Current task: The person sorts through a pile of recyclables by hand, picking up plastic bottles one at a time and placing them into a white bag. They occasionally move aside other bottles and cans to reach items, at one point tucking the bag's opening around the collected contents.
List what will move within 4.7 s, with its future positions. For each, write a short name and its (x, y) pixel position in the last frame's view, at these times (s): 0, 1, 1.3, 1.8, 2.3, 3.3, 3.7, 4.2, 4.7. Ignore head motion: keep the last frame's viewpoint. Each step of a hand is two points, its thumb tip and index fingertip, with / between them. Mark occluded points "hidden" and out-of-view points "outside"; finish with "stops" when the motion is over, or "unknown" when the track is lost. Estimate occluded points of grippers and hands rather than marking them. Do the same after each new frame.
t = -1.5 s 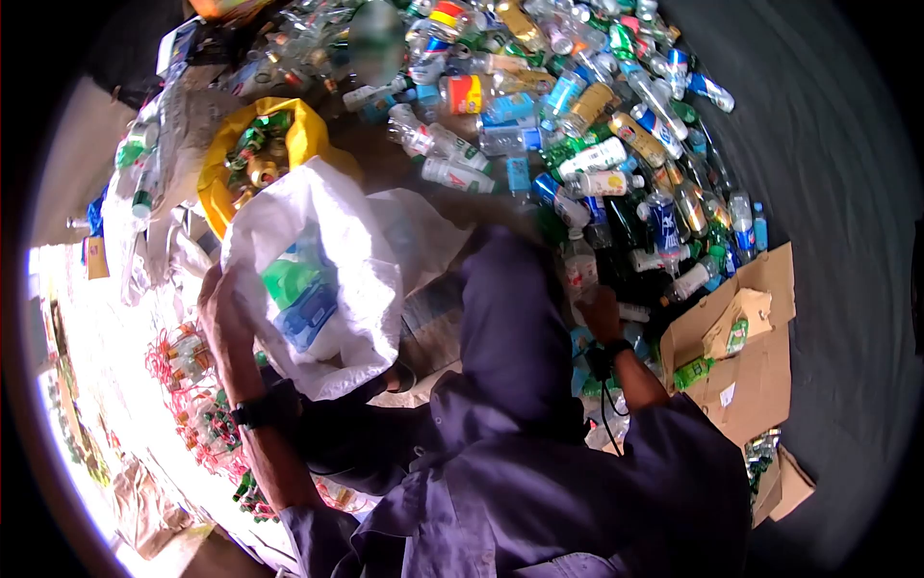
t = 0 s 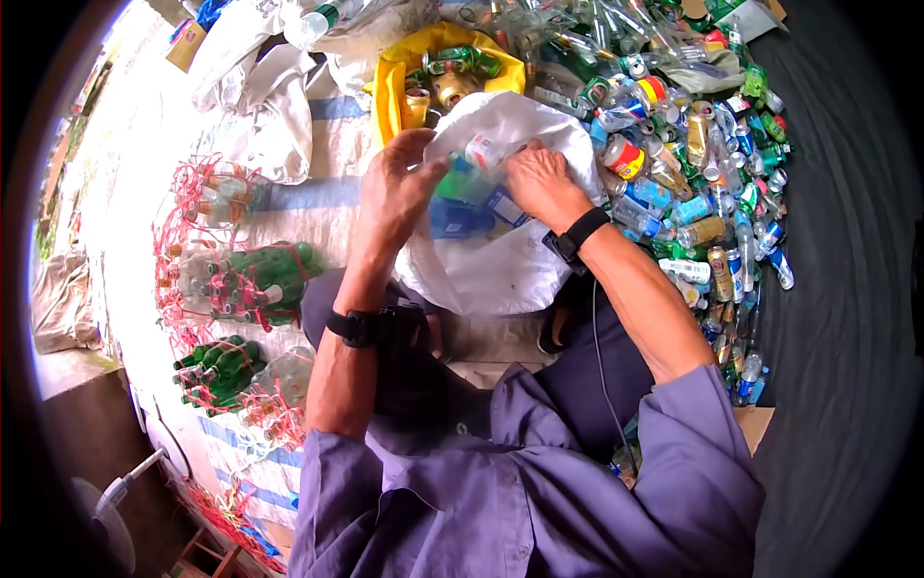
white woven bag: (498, 210) (468, 193) (470, 196) (490, 209) (500, 205) (521, 188) (506, 210) (507, 205) (507, 191)
clear bottle with dark blue label: (507, 205) (507, 205) (507, 205) (507, 205) (539, 223) hidden hidden (536, 206) (536, 206)
left hand: (436, 154)/(430, 134) (501, 285)/(520, 244) (510, 258)/(524, 216) (510, 274)/(519, 259) (532, 235)/(544, 202) (556, 155)/(550, 154) (526, 232)/(536, 209) (488, 316)/(491, 238) (449, 278)/(468, 275)
right hand: (521, 171)/(520, 170) (515, 163)/(528, 156) (519, 167)/(536, 151) (555, 150)/(565, 138) (582, 132)/(588, 128) (577, 150)/(582, 160) (593, 135)/(585, 146) (592, 130)/(585, 131) (610, 126)/(602, 127)

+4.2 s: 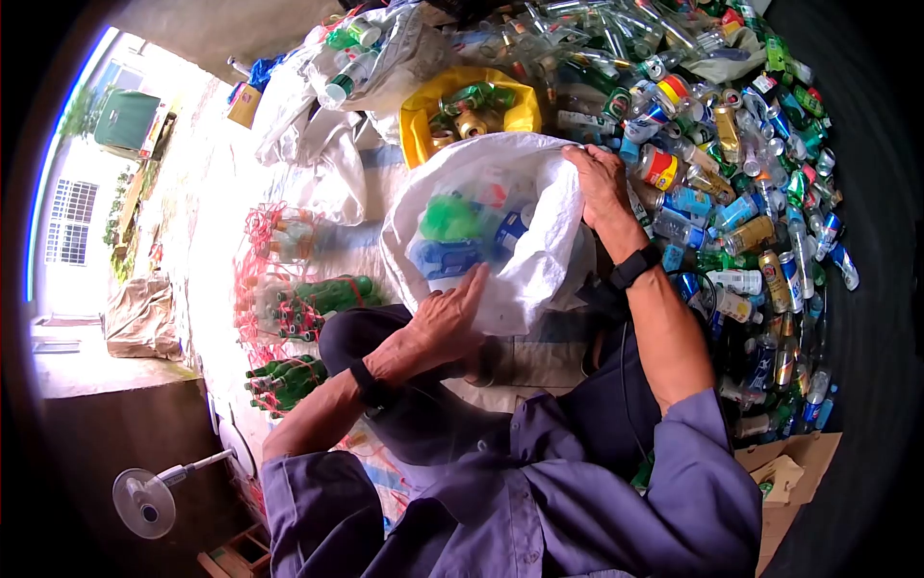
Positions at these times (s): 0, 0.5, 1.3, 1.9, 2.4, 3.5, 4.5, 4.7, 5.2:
white woven bag: (488, 231) (487, 218) (510, 202) (524, 200) (535, 200) (536, 200) (529, 189) (516, 188) (477, 204)
left hand: (482, 333)/(478, 262) (446, 300)/(466, 296) (435, 259)/(448, 252) (436, 254)/(440, 252) (442, 248)/(444, 246) (466, 249)/(461, 247) (478, 261)/(473, 253) (463, 282)/(467, 268) (449, 305)/(445, 291)
right hand: (564, 145)/(561, 147) (580, 137)/(576, 140) (608, 136)/(604, 138) (717, 153)/(701, 154) (685, 331)/(696, 326) (669, 334)/(693, 333) (647, 358)/(658, 360) (668, 356)/(676, 356) (597, 215)/(604, 157)

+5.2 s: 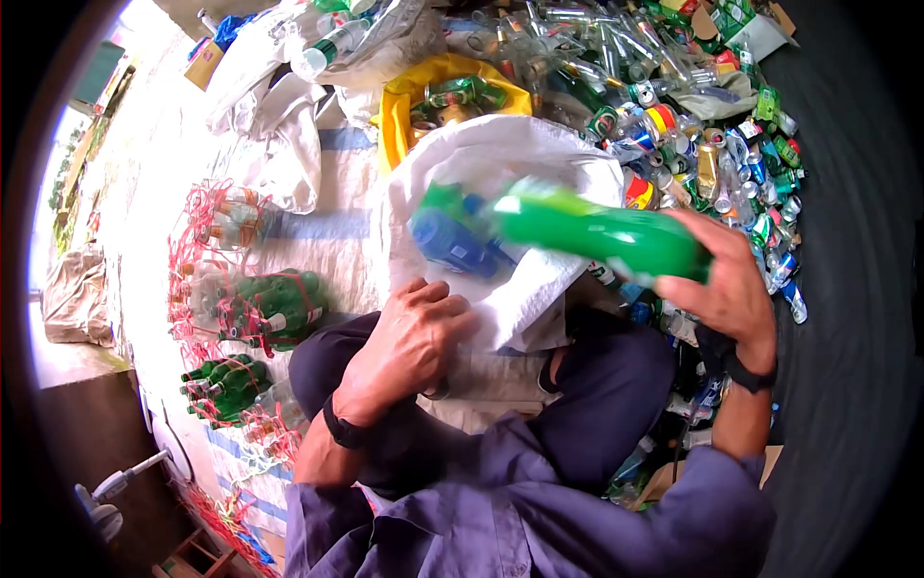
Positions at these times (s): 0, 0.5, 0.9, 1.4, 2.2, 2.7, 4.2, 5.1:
white woven bag: (498, 231) (469, 237) (472, 239) (480, 252) (520, 269) (534, 290) (468, 247) (451, 262)
large green plastic bottle: (599, 234) (475, 277) (486, 287) (498, 304) (426, 334) hidden hidden hidden
blue-tinted plastic bottle: (452, 240) (452, 240) (452, 240) (452, 240) (452, 240) (452, 240) (452, 240) (431, 280)
left hand: (455, 344)/(454, 330) (443, 324)/(445, 312) (445, 318)/(451, 310) (442, 325)/(457, 316) (476, 308)/(489, 300) (522, 357)/(549, 331) (351, 218)/(342, 191) (431, 292)/(423, 254)
right hand: (660, 283)/(664, 216) (506, 284)/(502, 259) (506, 284)/(503, 261) (546, 310)/(531, 293) (562, 305)/(562, 305) (554, 290)/(559, 292) (568, 272)/(562, 270) (526, 298)/(525, 296)

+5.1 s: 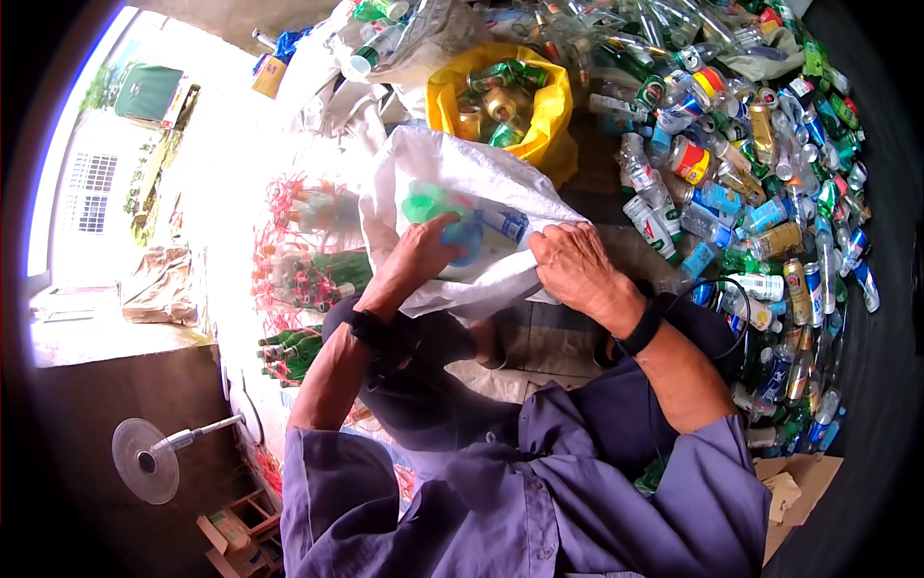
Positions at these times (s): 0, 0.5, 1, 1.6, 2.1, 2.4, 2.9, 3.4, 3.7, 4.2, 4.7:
white woven bag: (469, 217) (469, 223) (471, 228) (499, 240) (505, 234) (498, 233) (494, 231) (498, 230) (503, 230) (480, 214) (446, 212)
clear bottle with light blue label: hidden hidden hidden hidden hidden (650, 393) (650, 393) (649, 387) (688, 372) (782, 326) (442, 215)
blue-tinted plastic bottle: (462, 238) (491, 244) (482, 243) stops
left hand: (459, 248)/(455, 216) (486, 257)/(482, 222) (388, 256)/(388, 213) (383, 250)/(393, 226) (375, 224)/(385, 211) (371, 212)/(383, 201) (379, 212)/(388, 190) (388, 215)/(396, 193) (396, 226)/(399, 206) (370, 230)/(384, 209) (358, 249)/(374, 228)
right hand: (543, 250)/(542, 248) (542, 253)/(540, 252) (541, 253)/(541, 252) (531, 270)/(532, 259) (761, 265)/(756, 247) (701, 374)/(707, 369) (626, 416)/(631, 419) (636, 392)/(643, 397) (633, 390)/(637, 391) (773, 336)/(785, 320) (435, 250)/(451, 216)

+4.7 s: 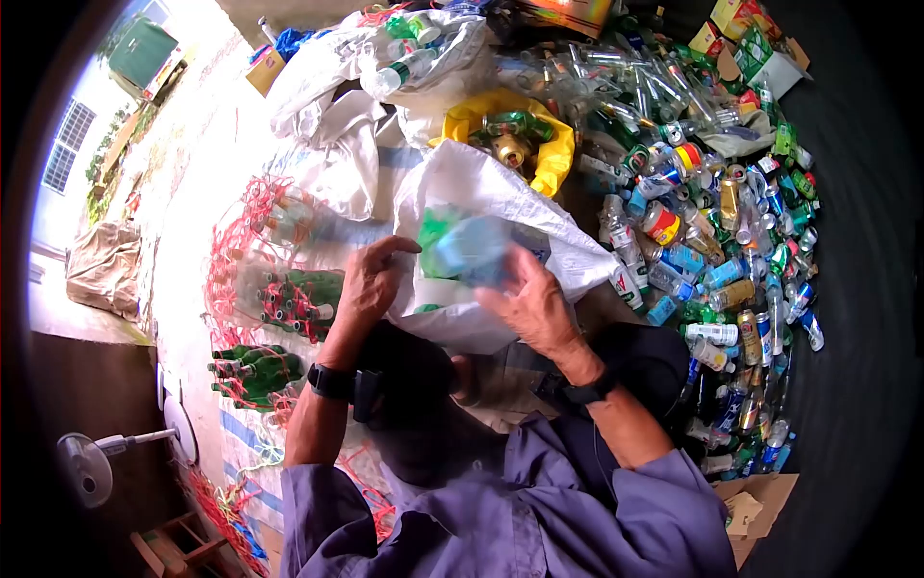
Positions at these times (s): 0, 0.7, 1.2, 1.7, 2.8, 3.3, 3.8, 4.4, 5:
white woven bag: (491, 246) (501, 262) (509, 283) (491, 276) (500, 254) (481, 240) (453, 239) (461, 244) (479, 259)
clear bottle with light blue label: (611, 457) (611, 457) (611, 457) (610, 457) (711, 311) hidden hidden (441, 267) (457, 264)
left hand: (392, 268)/(411, 250) (387, 268)/(407, 252) (415, 256)/(425, 242) (400, 246)/(413, 233) (398, 262)/(413, 250) (394, 266)/(407, 253) (383, 270)/(398, 258) (381, 269)/(398, 256) (392, 260)/(403, 251)
right hand: (495, 281)/(509, 250) (717, 372)/(711, 367) (594, 459)/(595, 463) (599, 451)/(602, 451) (710, 343)/(726, 330) (426, 259)/(438, 248) (420, 280)/(424, 255) (459, 261)/(461, 236) (476, 224)/(495, 216)

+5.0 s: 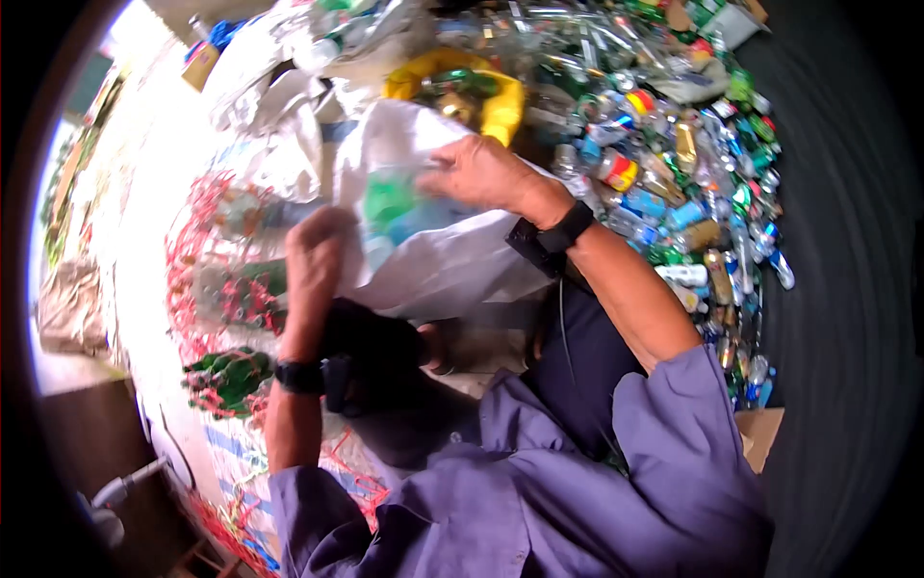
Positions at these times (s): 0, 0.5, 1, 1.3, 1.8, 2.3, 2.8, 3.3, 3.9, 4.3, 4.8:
white woven bag: (433, 217) (471, 226) (456, 237) (451, 238) (459, 236) (441, 238) (466, 221) (452, 209) (435, 214) (419, 212) (407, 207)
bottle with peach picture label: hidden hidden hidden hidden hidden (604, 371) hidden hidden (654, 172) (379, 200) (379, 196)
left hand: (342, 230)/(353, 219) (357, 222)/(364, 219) (347, 220)/(354, 212) (343, 219)/(351, 210) (350, 217)/(358, 210) (331, 219)/(341, 210) (364, 215)/(367, 208) (345, 228)/(357, 216) (338, 236)/(352, 223) (332, 241)/(349, 225) (340, 234)/(353, 221)
right hand: (427, 179)/(446, 170) (730, 171)/(661, 182) (597, 358)/(598, 350) (555, 386)/(561, 384) (557, 384)/(562, 379) (618, 349)/(623, 346) (596, 375)/(605, 375) (616, 354)/(623, 353) (715, 208)/(737, 171) (398, 215)/(417, 160) (392, 204)/(416, 184)

